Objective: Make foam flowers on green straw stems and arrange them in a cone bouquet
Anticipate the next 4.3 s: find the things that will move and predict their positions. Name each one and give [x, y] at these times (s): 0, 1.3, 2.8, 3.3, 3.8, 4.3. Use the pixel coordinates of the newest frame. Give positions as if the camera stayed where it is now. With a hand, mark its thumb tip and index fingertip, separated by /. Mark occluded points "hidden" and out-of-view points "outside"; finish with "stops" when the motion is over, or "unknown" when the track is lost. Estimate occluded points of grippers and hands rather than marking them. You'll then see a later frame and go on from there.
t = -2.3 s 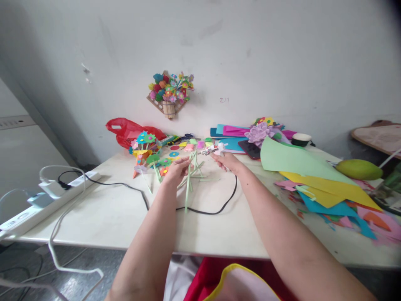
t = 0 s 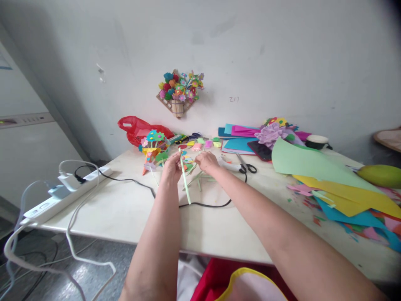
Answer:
light green straw stem: [185, 178] [192, 187] [192, 186] [192, 186] [191, 187] [198, 183]
yellow foam flower: hidden [202, 154] [202, 155] [202, 156] [201, 156] [194, 156]
left hand: [182, 152]/[182, 152] [202, 162]/[201, 161] [202, 162]/[200, 160] [202, 163]/[200, 161] [203, 163]/[201, 161] [199, 157]/[194, 158]
right hand: [198, 161]/[195, 163] [205, 155]/[202, 153] [205, 161]/[200, 159] [205, 162]/[200, 160] [207, 162]/[200, 155] [209, 160]/[202, 154]

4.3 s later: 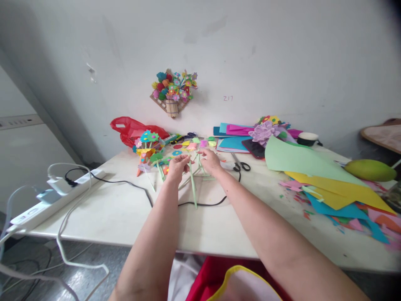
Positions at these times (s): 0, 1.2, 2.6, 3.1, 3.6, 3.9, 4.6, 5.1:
black-handled scissors: [239, 165] [239, 165] [239, 165] [239, 156] [226, 154] [218, 152] [211, 158] [209, 166]
light green straw stem: [192, 183] [188, 161] [177, 158] [177, 157] [175, 158] [175, 157] [174, 155] [171, 155]
yellow foam flower: [187, 156] [171, 145] [159, 151] [157, 148] [156, 151] [156, 150] [155, 152] [151, 155]
left hand: [193, 156]/[189, 158] [189, 154]/[187, 158] [192, 157]/[192, 162] [187, 154]/[189, 158] [186, 155]/[184, 160] [185, 154]/[185, 158] [182, 154]/[182, 156] [180, 154]/[178, 158]
right hand: [204, 160]/[197, 153] [190, 166]/[195, 171] [238, 165]/[239, 161] [239, 161]/[240, 159] [226, 158]/[226, 154] [215, 159]/[216, 155] [210, 158]/[208, 163] [206, 167]/[207, 172]

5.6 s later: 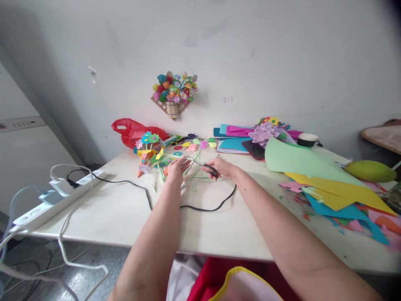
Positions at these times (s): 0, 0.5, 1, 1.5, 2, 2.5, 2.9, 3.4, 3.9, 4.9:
black-handled scissors: [206, 166] [205, 166] [204, 165] [233, 151] [238, 161] [241, 166] stops
light green straw stem: [175, 157] [175, 158] [174, 158] [175, 152] [164, 156] hidden hidden hidden hidden hidden
left hand: [186, 157]/[184, 158] [184, 157]/[183, 158] [184, 158]/[181, 159] [184, 158]/[180, 161] [169, 168]/[169, 166] unknown
right hand: [200, 169]/[208, 174] [197, 169]/[205, 172] [197, 167]/[203, 170] [231, 155]/[234, 155] [239, 166]/[243, 161] [226, 156]/[225, 158] [209, 166]/[207, 168] [195, 175]/[194, 177] [196, 172]/[195, 174] [198, 171]/[196, 172]

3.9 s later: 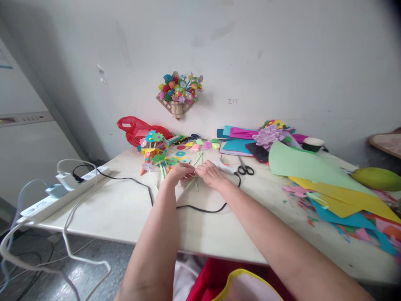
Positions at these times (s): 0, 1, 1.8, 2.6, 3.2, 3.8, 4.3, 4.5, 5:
light green straw stem: [187, 188] hidden [192, 177] [189, 186] [195, 183] [182, 174] [160, 180] stops
left hand: [196, 171]/[195, 171] [196, 177]/[193, 174] [199, 170]/[198, 169] [208, 173]/[203, 178] [209, 161]/[207, 168] [182, 151]/[182, 154] [157, 160]/[157, 160] stops
right hand: [199, 172]/[197, 174] [200, 172]/[199, 172] [203, 167]/[202, 169] [208, 164]/[212, 165] [203, 157]/[202, 156] [186, 160]/[186, 161] unknown

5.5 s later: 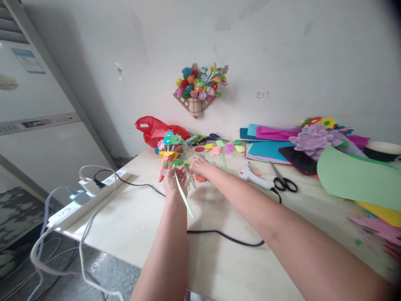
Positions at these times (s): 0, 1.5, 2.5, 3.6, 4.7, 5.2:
white hot glue gun: [253, 176] [253, 176] hidden [249, 169] [249, 162] [247, 164]
light green straw stem: [184, 196] [184, 195] [200, 193] [214, 208] [212, 204] [211, 204]
left hand: [177, 168]/[176, 168] [176, 169]/[176, 169] [192, 167]/[192, 167] [224, 177]/[222, 179] stops
right hand: [192, 171]/[194, 173] [204, 160]/[202, 161] [222, 159]/[220, 156] [257, 177]/[256, 173] [249, 167]/[248, 177] [245, 170]/[249, 181]

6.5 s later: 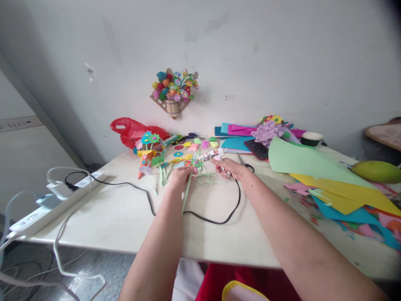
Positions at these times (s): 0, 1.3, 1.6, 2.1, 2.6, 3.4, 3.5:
white hot glue gun: [215, 155] [220, 165] [226, 165] stops
light green straw stem: [187, 191] hidden [178, 191] [179, 190] [179, 190] [183, 191] [183, 189]
pink foam flower: [192, 169] [192, 169] [192, 169] [192, 169] [192, 168] [191, 155] [191, 156]
right hand: [211, 159]/[217, 167] [215, 162]/[219, 158] [191, 169]/[193, 169] [191, 170]/[194, 172] [195, 170]/[192, 170] [193, 158]/[190, 157] [193, 160]/[192, 160]

